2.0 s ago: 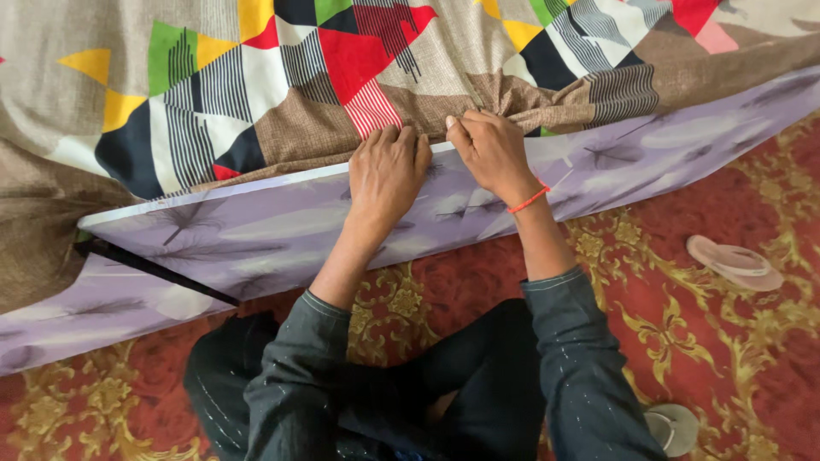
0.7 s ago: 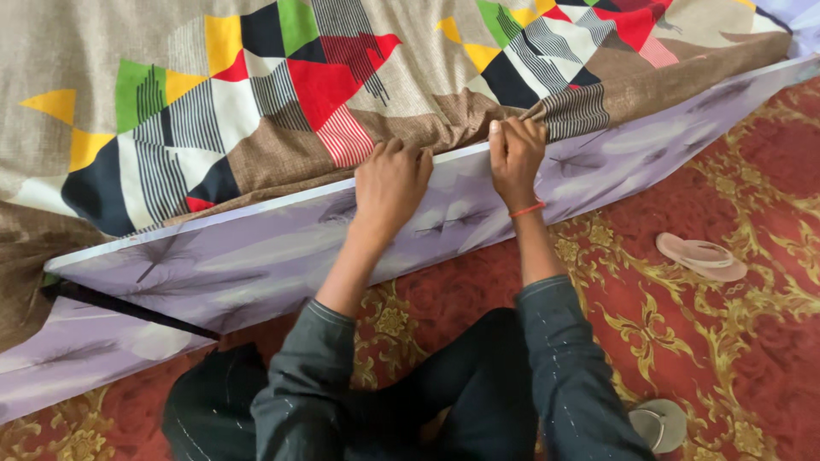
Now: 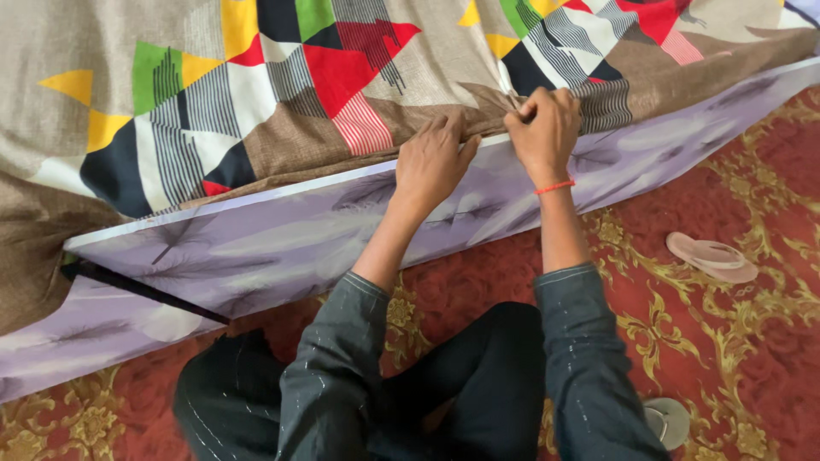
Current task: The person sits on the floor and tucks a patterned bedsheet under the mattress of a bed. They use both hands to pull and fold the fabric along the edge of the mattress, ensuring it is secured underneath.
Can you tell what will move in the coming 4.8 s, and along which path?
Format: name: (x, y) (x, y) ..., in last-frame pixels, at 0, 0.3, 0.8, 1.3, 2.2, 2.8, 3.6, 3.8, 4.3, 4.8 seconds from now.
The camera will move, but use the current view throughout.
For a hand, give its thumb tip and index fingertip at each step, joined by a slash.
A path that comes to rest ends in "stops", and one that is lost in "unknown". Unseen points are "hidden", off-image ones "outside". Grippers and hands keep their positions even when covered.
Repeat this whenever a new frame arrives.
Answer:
left hand: (479, 139)/(458, 128) (479, 140)/(459, 133) (479, 140)/(455, 144) (475, 139)/(460, 128) (508, 135)/(495, 143) (506, 135)/(496, 132) (508, 136)/(497, 142) (507, 134)/(497, 134) (528, 130)/(515, 137) (524, 139)/(517, 135)
right hand: (512, 114)/(525, 116) (508, 112)/(493, 88) (526, 123)/(527, 116) (510, 131)/(513, 131) (523, 120)/(513, 132) (581, 99)/(590, 97) (558, 91)/(567, 99) (534, 113)/(534, 127) (535, 112)/(536, 133) (533, 130)/(539, 134)

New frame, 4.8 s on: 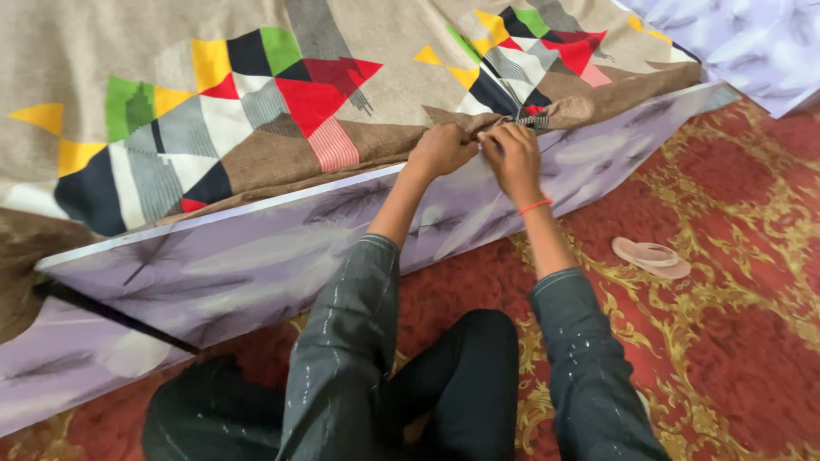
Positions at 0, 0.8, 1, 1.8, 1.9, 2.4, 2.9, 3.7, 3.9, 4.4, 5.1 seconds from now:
patterned bedsheet: (310, 102) (301, 98) (301, 101) (288, 107) (285, 112) (293, 108) (304, 108) (305, 108) (311, 107) (310, 108) (291, 96)
left hand: (475, 149)/(469, 146) (475, 150)/(464, 151) (474, 150)/(462, 151) (504, 151)/(496, 147) (503, 150)/(494, 147) (509, 137)/(504, 135) (514, 138)/(507, 140) (516, 143)/(510, 141) (515, 145)/(513, 135) (428, 177)/(421, 159) (273, 111)/(215, 67)
right hand: (482, 138)/(487, 142) (530, 130)/(531, 127) (533, 118)/(529, 126) (514, 105)/(525, 102) (510, 111)/(523, 108) (550, 100)/(553, 98) (527, 110)/(524, 127) (526, 113)/(527, 122) (523, 120)/(517, 122) (438, 144)/(431, 139) (399, 142)/(403, 147)

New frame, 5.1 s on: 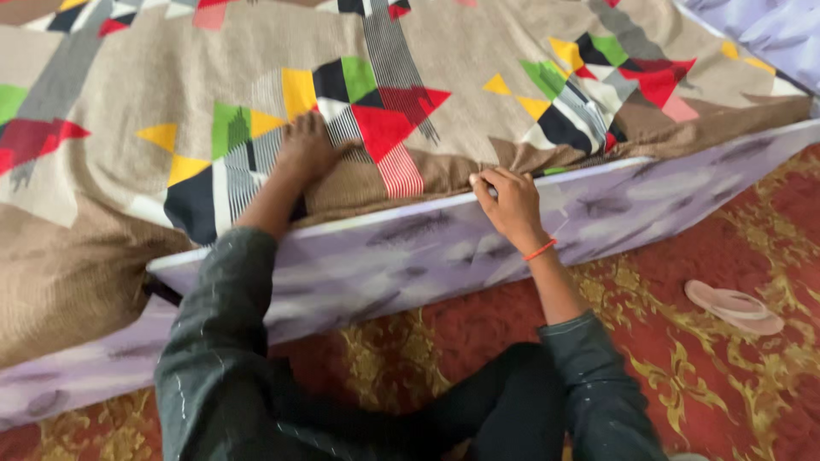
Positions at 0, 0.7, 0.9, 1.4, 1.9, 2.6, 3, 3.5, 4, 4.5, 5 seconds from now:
patterned bedsheet: (381, 128) (387, 99) (383, 108) (377, 117) (381, 112) (381, 120) (394, 118) (405, 128) (402, 132) (402, 135) (388, 136)
left hand: (361, 139)/(318, 100) (371, 109)/(363, 87) (369, 113)/(351, 90) (262, 118)/(212, 108) (329, 112)/(308, 101) (330, 125)/(316, 113) (317, 121)/(311, 110) (316, 120)/(309, 107) (314, 126)/(306, 112) (315, 121)/(306, 109) (326, 146)/(315, 132)
right hand: (475, 176)/(478, 181) (369, 90)/(368, 77) (369, 103)/(371, 87) (403, 105)/(423, 93) (365, 115)/(370, 97) (364, 113)/(363, 105) (370, 163)/(389, 126) (553, 141)/(587, 130) (405, 204)/(382, 179) (496, 156)/(517, 133) (355, 236)/(350, 194)

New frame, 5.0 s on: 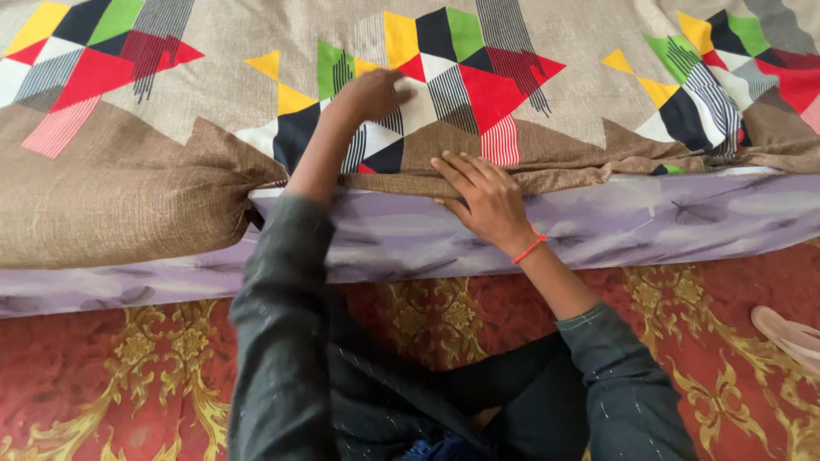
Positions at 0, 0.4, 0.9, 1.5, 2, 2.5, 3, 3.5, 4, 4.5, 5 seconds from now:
patterned bedsheet: (484, 95) (492, 92) (488, 89) (481, 89) (488, 84) (482, 83) (488, 79) (492, 78) (495, 83) (502, 78) (501, 76)
left hand: (410, 94)/(400, 76) (335, 194)/(331, 166) (297, 220)/(308, 205) (309, 183)/(301, 178) (321, 183)/(305, 180) (285, 153)/(269, 172) (300, 164)/(282, 175) (329, 154)/(322, 161) (331, 149)/(324, 166) (344, 141)/(332, 155) (380, 145)/(367, 159)
right hand: (431, 203)/(434, 157) (453, 192)/(437, 173) (444, 202)/(453, 171) (405, 181)/(410, 170) (388, 194)/(404, 172) (347, 186)/(362, 168) (314, 188)/(332, 166) (322, 190)/(332, 155) (383, 195)/(397, 169) (374, 191)/(399, 162) (374, 189)/(397, 162)

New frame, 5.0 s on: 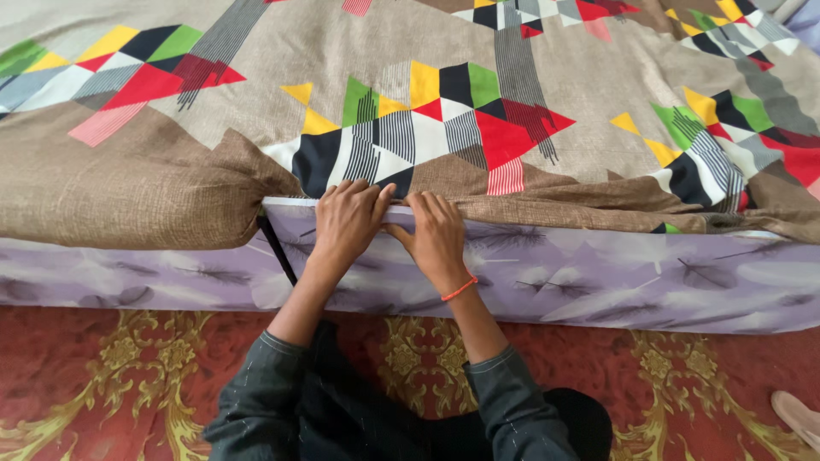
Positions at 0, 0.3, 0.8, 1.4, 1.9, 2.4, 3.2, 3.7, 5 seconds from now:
left hand: (390, 189)/(377, 201) (394, 199)/(380, 204) (440, 203)/(427, 204) (439, 200)/(426, 210) (450, 208)/(438, 209) (456, 204)/(444, 214) (393, 188)/(377, 207) (408, 192)/(397, 198) (468, 205)/(455, 211)
right hand: (381, 228)/(405, 205) (397, 229)/(416, 203) (434, 231)/(456, 213) (434, 230)/(457, 214) (441, 234)/(469, 217) (448, 227)/(471, 220) (433, 229)/(467, 209) (413, 222)/(444, 211) (472, 218)/(494, 221)

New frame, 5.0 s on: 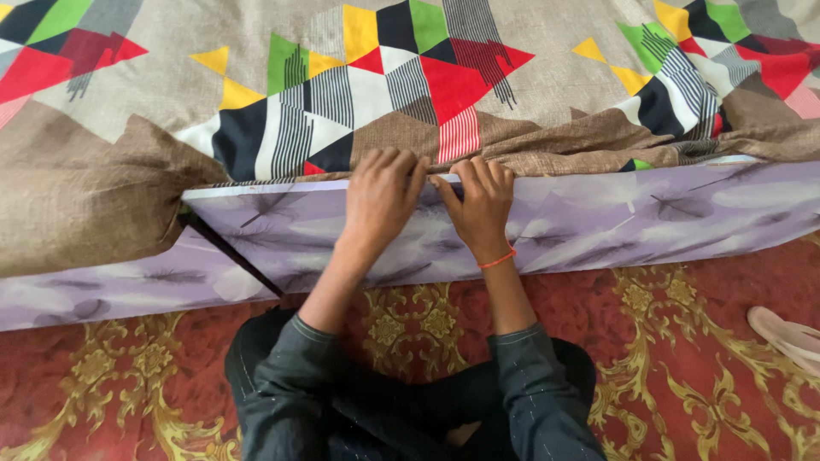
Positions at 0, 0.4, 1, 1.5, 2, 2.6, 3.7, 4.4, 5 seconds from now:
left hand: (423, 161)/(411, 169) (433, 162)/(423, 169) (430, 158)/(422, 168) (450, 160)/(437, 176) (448, 161)/(440, 167) (463, 167)/(441, 174) (449, 160)/(439, 165) (415, 132)/(384, 83) (391, 135)/(387, 82)
right hand: (430, 175)/(455, 176) (453, 173)/(457, 175) (476, 167)/(481, 174) (472, 166)/(474, 167) (451, 174)/(459, 174) (464, 169)/(473, 174) (453, 157)/(460, 163) (438, 153)/(444, 158) (380, 130)/(405, 92)

